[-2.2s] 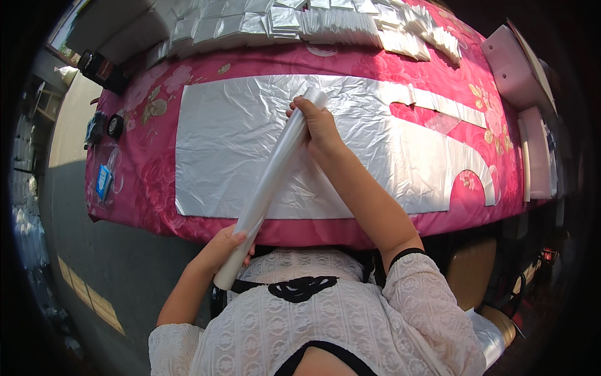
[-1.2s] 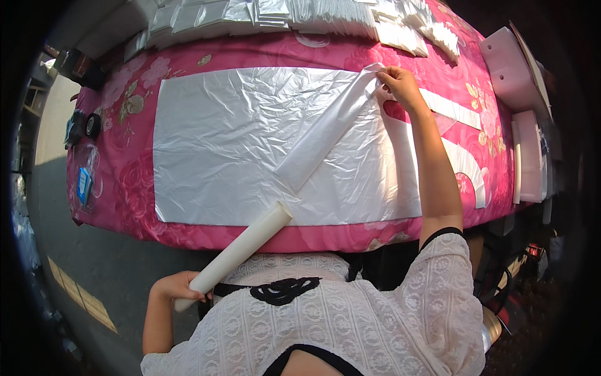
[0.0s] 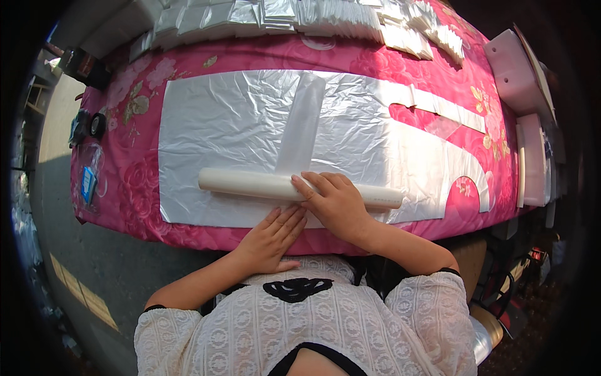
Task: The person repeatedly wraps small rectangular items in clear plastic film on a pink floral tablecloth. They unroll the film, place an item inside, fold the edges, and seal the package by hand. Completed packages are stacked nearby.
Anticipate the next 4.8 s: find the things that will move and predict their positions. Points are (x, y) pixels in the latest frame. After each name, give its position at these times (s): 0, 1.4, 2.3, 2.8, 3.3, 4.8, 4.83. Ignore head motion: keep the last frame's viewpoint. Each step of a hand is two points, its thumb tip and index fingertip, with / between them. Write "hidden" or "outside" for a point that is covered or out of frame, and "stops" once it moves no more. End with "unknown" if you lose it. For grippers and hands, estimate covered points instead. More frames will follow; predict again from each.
cream plastic rolling tube: (299, 188) (300, 98) stops
thin translucent plastic apron: (298, 150) (291, 172) (292, 186) (293, 147) (294, 147) (286, 164) (287, 164)
left hand: (300, 264)/(300, 219) (280, 252)/(285, 246) (284, 198)/(280, 165) (304, 211)/(294, 165) (289, 190)/(292, 155) (279, 181)/(271, 144) (282, 183)/(280, 147)
right hand: (310, 199)/(299, 173) (319, 202)/(290, 189) (311, 183)/(305, 175) (306, 162)/(312, 171) (311, 163)/(297, 142) (296, 164)/(307, 178) (296, 164)/(307, 178)

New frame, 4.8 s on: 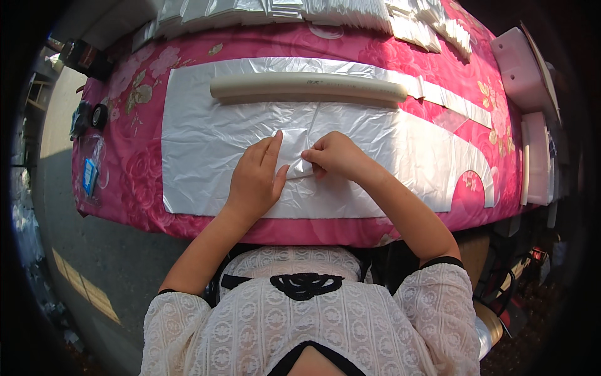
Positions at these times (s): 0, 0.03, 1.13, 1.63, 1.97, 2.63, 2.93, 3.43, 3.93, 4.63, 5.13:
cream plastic rolling tube: (309, 86) (309, 86) (309, 86) (309, 86) (309, 86) (309, 86) (309, 86) (309, 86) (309, 86) (325, 116) (481, 165)
thin translucent plastic apron: (294, 153) (295, 153) (284, 183) (257, 253) (299, 236) (294, 236) (296, 234) (380, 93) (432, 41) (446, 38) hidden
left hand: (286, 170)/(280, 132) (290, 173)/(288, 136) (261, 245)/(257, 225) (260, 252)/(257, 251) (282, 242)/(280, 241) (279, 248)/(271, 245) (277, 248)/(270, 247) (264, 212)/(261, 192) (263, 208)/(261, 191) (322, 190)/(332, 165) (297, 203)/(307, 180)
right hand: (304, 154)/(314, 168) (304, 154)/(314, 168) (285, 198)/(295, 152) (266, 251)/(240, 237) (309, 236)/(307, 226) (309, 231)/(306, 220) (301, 225)/(294, 211) (376, 112)/(371, 106) (434, 48)/(442, 50) (360, 177)/(369, 142) (466, 208)/(478, 200)

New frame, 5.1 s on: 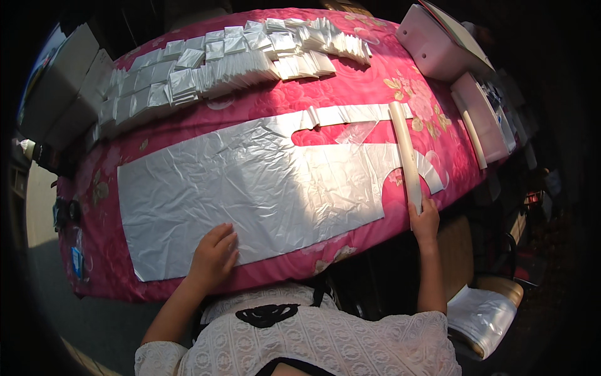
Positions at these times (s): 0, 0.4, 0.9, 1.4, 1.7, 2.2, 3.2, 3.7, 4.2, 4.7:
cream plastic rolling tube: (408, 158) (329, 184) (285, 206) (290, 206) stops
thin translucent plastic apron: (272, 190) (272, 190) (272, 190) (266, 193) (265, 192) (259, 208) (257, 206) (232, 202) (211, 209) (223, 218)
left hand: (234, 255)/(234, 234) (273, 241)/(269, 206) (299, 237)/(290, 198) unknown
right hand: (412, 204)/(423, 190) (346, 237)/(346, 219) (353, 196)/(355, 175) (428, 170)/(432, 167) (412, 163)/(415, 157) (359, 167)/(359, 155) (310, 238)/(308, 224) (309, 267)/(319, 253) (256, 277)/(259, 261) (270, 248)/(270, 247)

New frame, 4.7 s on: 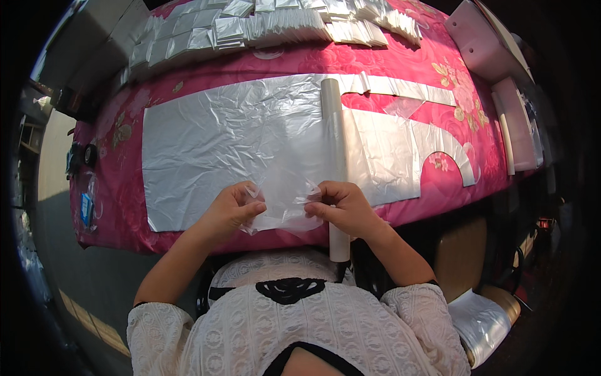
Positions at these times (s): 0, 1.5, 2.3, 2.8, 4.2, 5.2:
cream plastic rolling tube: (335, 167) (338, 171) (332, 169) (332, 169) (329, 168) (153, 193)
thin translucent plastic apron: (268, 164) (262, 151) (249, 148) (221, 148) (269, 153) (184, 162)
left hand: (263, 209)/(263, 203) (310, 175)/(316, 144) (327, 181)/(321, 149) (325, 178)/(321, 150) (272, 68)/(288, 80) (178, 247)/(165, 231)
right hand: (307, 207)/(307, 206) (343, 243)/(351, 243) (350, 75)/(342, 81) (235, 77)/(237, 63) (335, 175)/(328, 143) (163, 195)/(152, 178)

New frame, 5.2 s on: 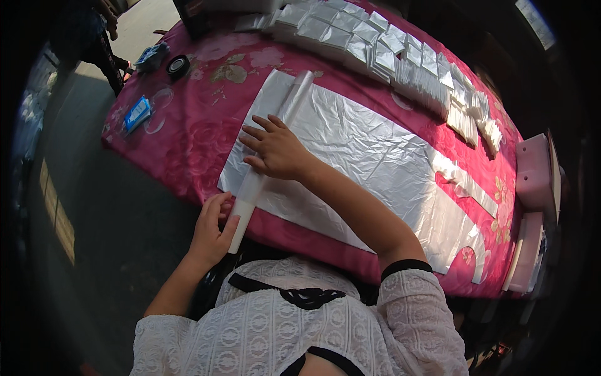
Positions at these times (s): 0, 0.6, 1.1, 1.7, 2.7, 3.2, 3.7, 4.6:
cream plastic rolling tube: (266, 158) (314, 156) (416, 178) (340, 206) (306, 225) (307, 224) (306, 226) (302, 228)
thin translucent plastic apron: (273, 139) (318, 125) (406, 146) (341, 194) (311, 214) (313, 215) stops
left hand: (238, 218)/(229, 194) (271, 237)/(293, 216) (337, 243)/(357, 236) (299, 221)/(300, 235) (272, 255)/(274, 257) (271, 257)/(271, 260) stops
right hand: (248, 160)/(243, 136) (313, 105)/(312, 96) (411, 126)/(395, 110) (381, 144)/(375, 144) (529, 125)/(537, 126) unknown

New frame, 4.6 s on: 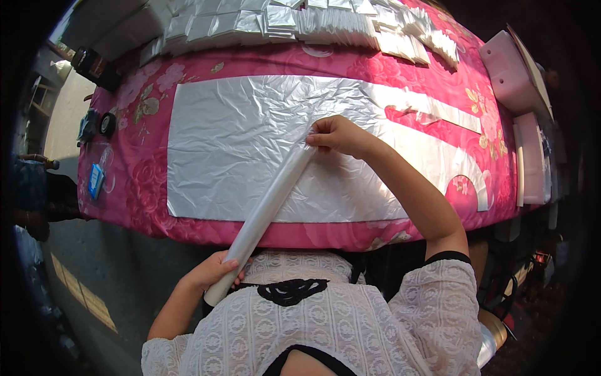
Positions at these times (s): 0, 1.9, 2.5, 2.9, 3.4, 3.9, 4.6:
cream plastic rolling tube: (261, 221) (391, 99) (307, 148) (311, 94) stops
thin translucent plastic apron: (269, 207) (299, 154) (301, 169) (302, 168) (302, 187) (302, 172) (302, 147)
left hand: (238, 262)/(249, 261) (303, 253)/(306, 204) (300, 245)/(313, 217) (289, 251)/(299, 236) (288, 236)/(289, 225) (289, 192)/(289, 166) (298, 190)/(299, 154)
right hand: (307, 139)/(312, 144) (400, 138)/(403, 115) (328, 152)/(310, 132) (321, 145)/(312, 123) (319, 203)/(300, 189) (317, 172)/(315, 172) (314, 161)/(318, 134)

